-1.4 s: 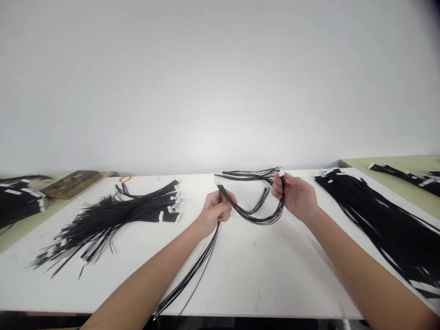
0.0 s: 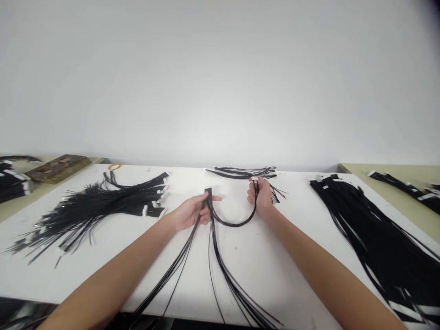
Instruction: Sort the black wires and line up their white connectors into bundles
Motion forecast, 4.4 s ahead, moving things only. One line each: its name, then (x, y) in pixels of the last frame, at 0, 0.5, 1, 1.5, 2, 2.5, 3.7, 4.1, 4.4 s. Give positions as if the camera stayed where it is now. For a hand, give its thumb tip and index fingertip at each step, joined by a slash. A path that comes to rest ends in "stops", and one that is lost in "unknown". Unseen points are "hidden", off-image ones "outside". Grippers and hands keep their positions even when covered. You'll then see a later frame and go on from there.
black wire harness with white connectors: (213, 216) (218, 223) (221, 231) (223, 232) (221, 235) (219, 221) (218, 221) (222, 227) (230, 223)
left hand: (209, 192)/(221, 199) (216, 205)/(224, 196) (219, 215)/(219, 209) (219, 214)/(223, 207) (220, 202)/(227, 213) (212, 190)/(220, 195) (210, 189)/(214, 198) (209, 188)/(214, 197) (207, 186)/(211, 194)
right hand: (256, 181)/(253, 184) (236, 187)/(241, 197) (224, 200)/(225, 206) (226, 199)/(228, 207) (223, 206)/(226, 211) (230, 204)/(233, 201) (205, 235)/(212, 247) (209, 228)/(217, 234) (221, 212)/(223, 219)

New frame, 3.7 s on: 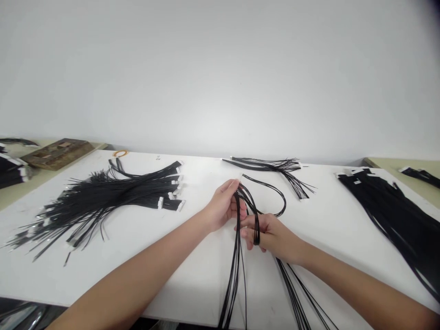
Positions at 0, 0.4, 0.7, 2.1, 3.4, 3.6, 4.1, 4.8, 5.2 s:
black wire harness with white connectors: (252, 216) (258, 223) (268, 219) (253, 213) (249, 220) (247, 216) (254, 226) (254, 228) (255, 234)
left hand: (239, 179)/(241, 190) (237, 178)/(240, 189) (236, 176)/(238, 185) (236, 178)/(235, 189) (237, 181)/(242, 190) (234, 178)/(240, 185) (243, 186)/(250, 192) (244, 187)/(252, 195) (251, 198)/(257, 208)
right hand: (240, 233)/(246, 246) (245, 224)/(254, 232) (257, 206)/(258, 214) (262, 217)/(263, 230) (284, 176)/(283, 180) (284, 179)/(288, 182) (254, 215)/(257, 221) (261, 207)/(264, 213) (265, 197)/(263, 190)

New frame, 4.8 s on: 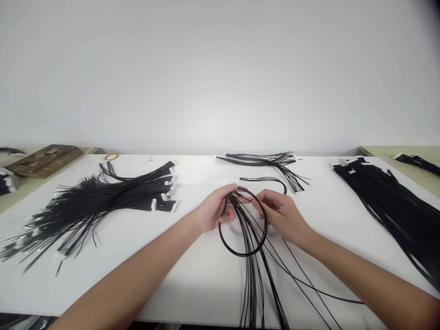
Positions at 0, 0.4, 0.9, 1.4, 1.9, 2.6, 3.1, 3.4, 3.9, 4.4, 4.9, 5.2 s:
black wire harness with white connectors: (249, 225) (249, 231) (251, 238) (246, 231) (245, 229) (245, 230) (245, 230) (245, 232) (247, 238) (247, 240) (247, 237) (245, 232)
left hand: (237, 184)/(246, 192) (244, 195)/(251, 204) (245, 193)/(249, 207) (238, 183)/(241, 198) (237, 181)/(247, 195) (236, 181)/(248, 195) (236, 182)/(249, 196) (239, 184)/(251, 199) (244, 189)/(253, 206) (243, 189)/(250, 209) (243, 188)/(253, 208) (241, 186)/(251, 203)
right hand: (255, 203)/(258, 209) (258, 193)/(257, 186) (254, 202)/(248, 200) (295, 167)/(286, 163) (298, 160)/(294, 156) (268, 196)/(267, 197) (267, 197)/(267, 199) (266, 199)/(264, 200) (258, 205)/(257, 206) (259, 206)/(256, 208) (259, 203)/(258, 204) (259, 200)/(258, 193)

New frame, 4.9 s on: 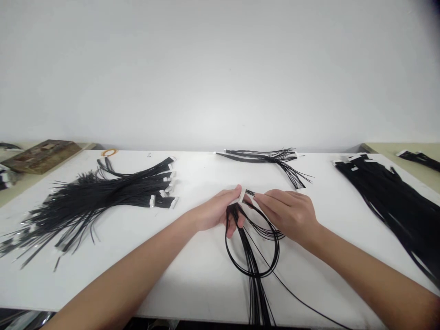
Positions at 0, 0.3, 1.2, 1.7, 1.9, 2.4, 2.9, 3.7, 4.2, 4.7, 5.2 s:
left hand: (243, 185)/(253, 205) (241, 183)/(251, 201) (237, 179)/(249, 195) (240, 183)/(252, 197) (240, 183)/(252, 198) (240, 182)/(251, 197) (237, 179)/(253, 194) (237, 179)/(253, 191) (237, 180)/(252, 193) (238, 181)/(253, 195) (242, 186)/(256, 206)
right hand: (260, 200)/(258, 201) (260, 197)/(258, 190) (256, 213)/(243, 213) (253, 213)/(248, 214) (254, 212)/(249, 213) (300, 158)/(297, 161) (295, 163)/(295, 164) (270, 195)/(273, 201) (270, 192)/(270, 197) (271, 190)/(271, 193) (271, 196)/(260, 198)

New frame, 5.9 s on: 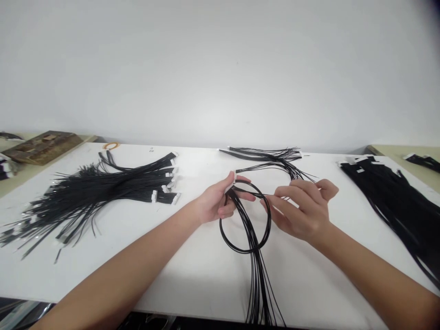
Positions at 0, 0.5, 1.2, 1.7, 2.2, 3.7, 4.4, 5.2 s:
black wire harness with white connectors: (247, 218) (250, 225) (250, 226) (250, 224) (249, 223) (248, 234) (250, 224) (251, 227)
left hand: (235, 171)/(249, 183) (239, 176)/(255, 190) (240, 177)/(256, 191) (239, 176)/(255, 190) (239, 175)/(256, 189) (248, 187)/(262, 207) (241, 177)/(256, 192) (243, 180)/(260, 194)
right hand: (267, 198)/(272, 201) (257, 211)/(251, 214) (268, 196)/(267, 195) (340, 142)/(326, 145) (276, 189)/(277, 190) (268, 199)/(263, 200) (259, 213)/(259, 216) (259, 211)/(253, 215)

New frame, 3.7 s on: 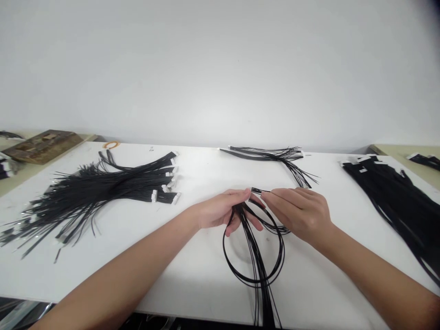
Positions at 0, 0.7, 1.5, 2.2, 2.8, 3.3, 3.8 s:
black wire harness with white connectors: (250, 236) (252, 225) (253, 228) (253, 226) stops
left hand: (250, 187)/(264, 208) (243, 177)/(258, 193) (245, 181)/(262, 195) (245, 179)/(261, 193) stops
right hand: (270, 200)/(266, 201) (261, 214)/(262, 217) (261, 212)/(255, 216) (318, 155)/(311, 158) (288, 183)/(292, 187) (281, 193)/(293, 203) (281, 186)/(283, 191)

